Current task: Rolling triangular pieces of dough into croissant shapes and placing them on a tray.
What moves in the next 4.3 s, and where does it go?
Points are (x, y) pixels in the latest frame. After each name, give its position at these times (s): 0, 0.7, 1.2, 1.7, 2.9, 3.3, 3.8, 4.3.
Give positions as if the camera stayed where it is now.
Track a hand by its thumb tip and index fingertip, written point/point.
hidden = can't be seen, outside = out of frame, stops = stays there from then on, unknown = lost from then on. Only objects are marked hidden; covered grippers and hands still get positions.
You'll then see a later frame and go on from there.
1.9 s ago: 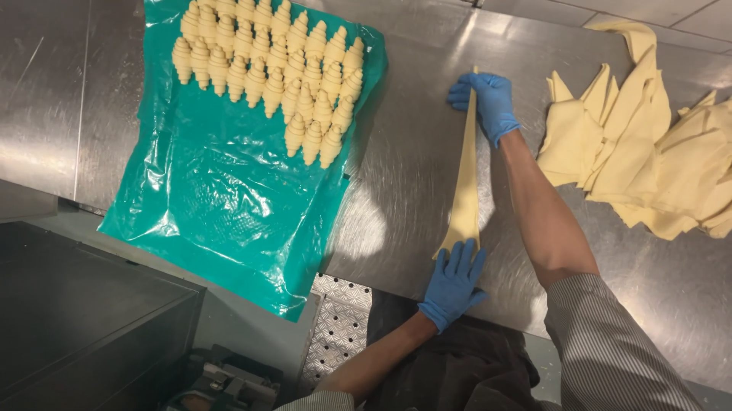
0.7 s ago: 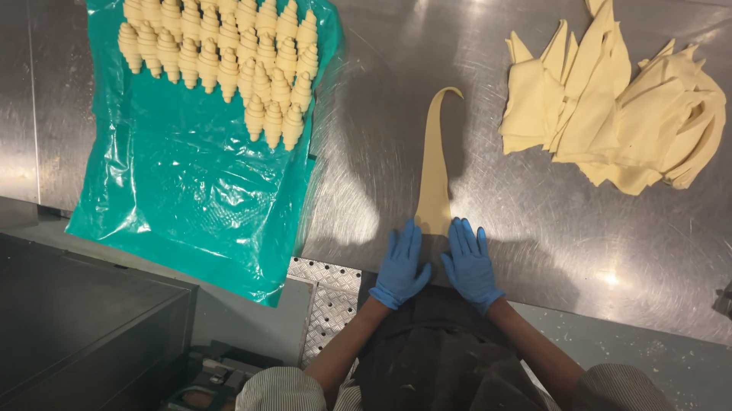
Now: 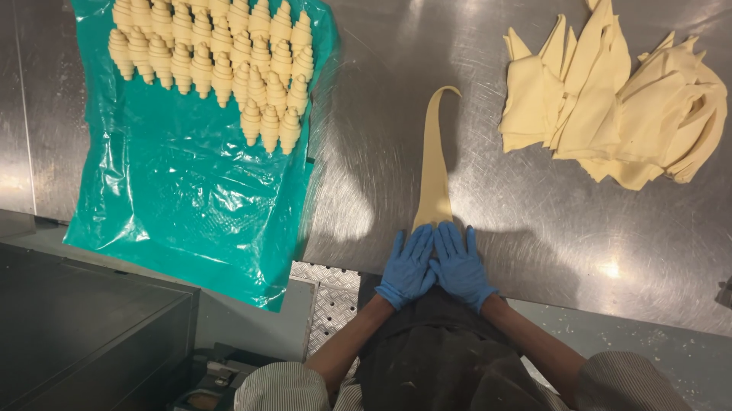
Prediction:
dough triangle rolled into a croissant: (435, 185) (435, 181) (433, 188) (431, 191) (445, 186) (468, 216) (469, 226) (472, 222)
left hand: (434, 267)/(430, 233) (437, 256)/(432, 218) (432, 232)/(427, 198) (428, 214)/(428, 196) (437, 194)/(438, 171) (454, 219)/(465, 201) (458, 234)/(469, 211) (461, 230)/(471, 212)
right hand: (431, 261)/(438, 231) (436, 252)/(439, 224) (439, 224)/(441, 203) (437, 214)/(439, 201) (446, 203)/(453, 147) (471, 227)/(467, 176) (486, 237)/(480, 190) (485, 233)/(482, 189)

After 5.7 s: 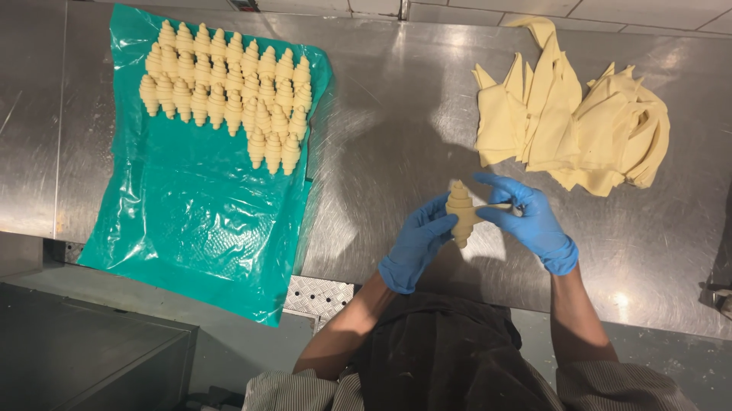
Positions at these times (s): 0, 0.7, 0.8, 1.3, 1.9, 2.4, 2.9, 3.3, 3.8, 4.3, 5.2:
dough triangle rolled into a croissant: (461, 212) (462, 208) (459, 206) (452, 204) (412, 195) (348, 189) (231, 140) (232, 141) (238, 148) stops
left hand: (450, 218)/(460, 202) (451, 215)/(463, 195) (450, 213)/(462, 196) (432, 205)/(454, 195) (384, 194)/(412, 184) (314, 190)/(332, 179) (222, 148)/(201, 133) (220, 147)/(201, 135) (227, 152)/(214, 136) (290, 184)/(282, 173) (468, 224)/(468, 205)
right hand: (479, 218)/(476, 179) (481, 213)/(478, 178) (476, 213)/(474, 177) (476, 201)/(474, 167) (422, 189)/(422, 156) (355, 183)/(366, 143) (334, 190)/(338, 161) (329, 188)/(330, 164) (396, 195)/(403, 180) (482, 165)/(496, 132) (489, 140)/(488, 132)

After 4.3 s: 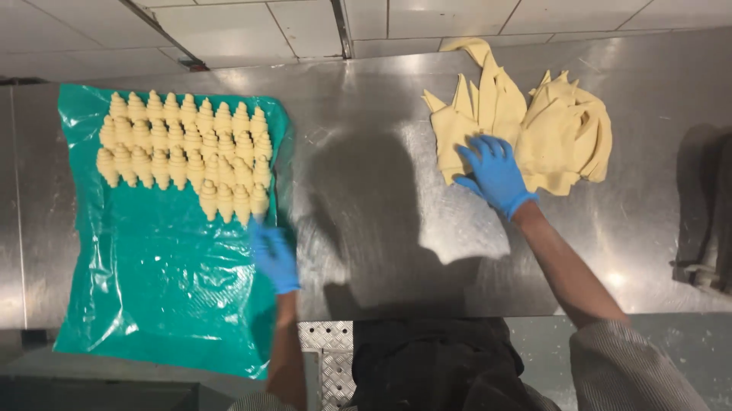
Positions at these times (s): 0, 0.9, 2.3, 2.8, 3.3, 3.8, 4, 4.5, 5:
dough triangle rolled into a croissant: (453, 137) (455, 128) (453, 140) (461, 138) (477, 88) (456, 229) (453, 249) (444, 251) (433, 245)
left hand: (273, 229)/(263, 219) (455, 238)/(451, 219) (478, 181)/(460, 159) (460, 148)/(437, 136) (483, 66)/(488, 65) (471, 249)/(463, 230) (458, 281)/(455, 269) (444, 280)/(434, 287) (458, 307)/(444, 274)
right hand: (457, 177)/(464, 144) (459, 152)/(456, 144) (452, 89)/(446, 62) (507, 202)/(512, 188) (523, 192)/(518, 184) (471, 203)/(452, 214) (456, 233)/(447, 234) (444, 224)/(441, 219) (431, 228)/(427, 227)

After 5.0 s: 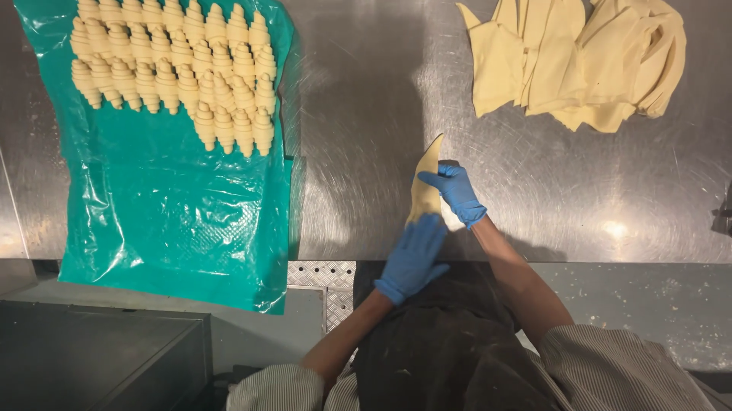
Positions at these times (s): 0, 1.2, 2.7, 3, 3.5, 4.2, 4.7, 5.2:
dough triangle rolled into a croissant: (426, 194) (423, 163) (426, 183) (425, 179) (422, 172) (422, 171) (422, 188) (417, 182)
left hand: (444, 260)/(433, 225) (459, 257)/(442, 213) (432, 277)/(426, 238) (429, 269)/(425, 228) (427, 250)/(421, 211) (436, 240)/(421, 189) (418, 211)/(419, 195) (416, 203)/(417, 181)
right hand: (424, 174)/(420, 174) (414, 56)/(405, 62) (426, 269)/(431, 242) (423, 261)/(430, 233) (424, 242)/(432, 213) (427, 220)/(429, 191) (429, 211)/(428, 198) (427, 201)/(424, 188)

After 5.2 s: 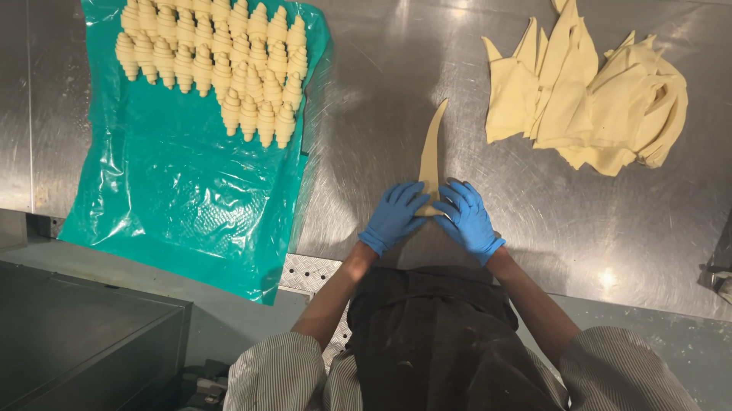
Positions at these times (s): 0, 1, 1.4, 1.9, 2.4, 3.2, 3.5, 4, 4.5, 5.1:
dough triangle rolled into a croissant: (429, 196) (459, 192) (472, 201) (481, 198) (484, 200) (478, 200) (477, 200) (478, 199) (481, 194) (470, 194)
left hand: (425, 217)/(429, 196) (441, 192)/(448, 173) (456, 212)/(469, 189) (469, 212)/(479, 190) (471, 212)/(480, 187) (470, 210)/(479, 185) (474, 212)/(484, 185) (468, 206)/(479, 183) (468, 204)/(481, 181) (455, 202)/(473, 180)
right hand: (436, 216)/(436, 203) (463, 204)/(463, 156) (492, 216)/(486, 162) (496, 216)/(492, 163) (502, 213)/(504, 158) (496, 212)/(499, 161) (499, 210)/(502, 159) (499, 205)/(503, 158) (503, 195)/(506, 155) (493, 190)/(498, 146)

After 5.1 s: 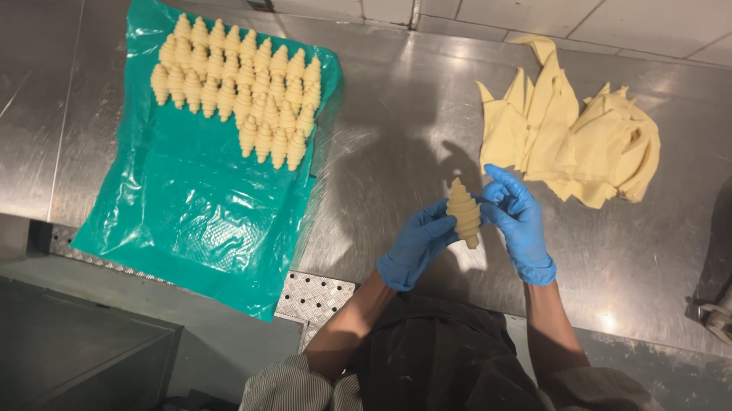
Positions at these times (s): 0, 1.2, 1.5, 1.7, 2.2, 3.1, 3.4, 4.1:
dough triangle rolled into a croissant: (463, 212) (225, 129) (223, 132) (222, 136) (241, 136) stops
flat dough triangle: (550, 135) (550, 135) (550, 135) (550, 135) (550, 135) (548, 176) (493, 248) (452, 249)
left hand: (450, 218)/(465, 200) (230, 139)/(215, 119) (227, 141)/(215, 123) (229, 145)/(217, 126) (261, 170)/(247, 157) (505, 195)/(536, 206) (490, 256)/(497, 249) (454, 288)/(424, 250)
right hand: (483, 210)/(488, 170) (388, 178)/(394, 160) (400, 186)/(410, 168) (433, 203)/(442, 186) (558, 179)/(586, 165) (576, 204)/(589, 195) (536, 270)/(529, 259) (459, 227)/(451, 223)

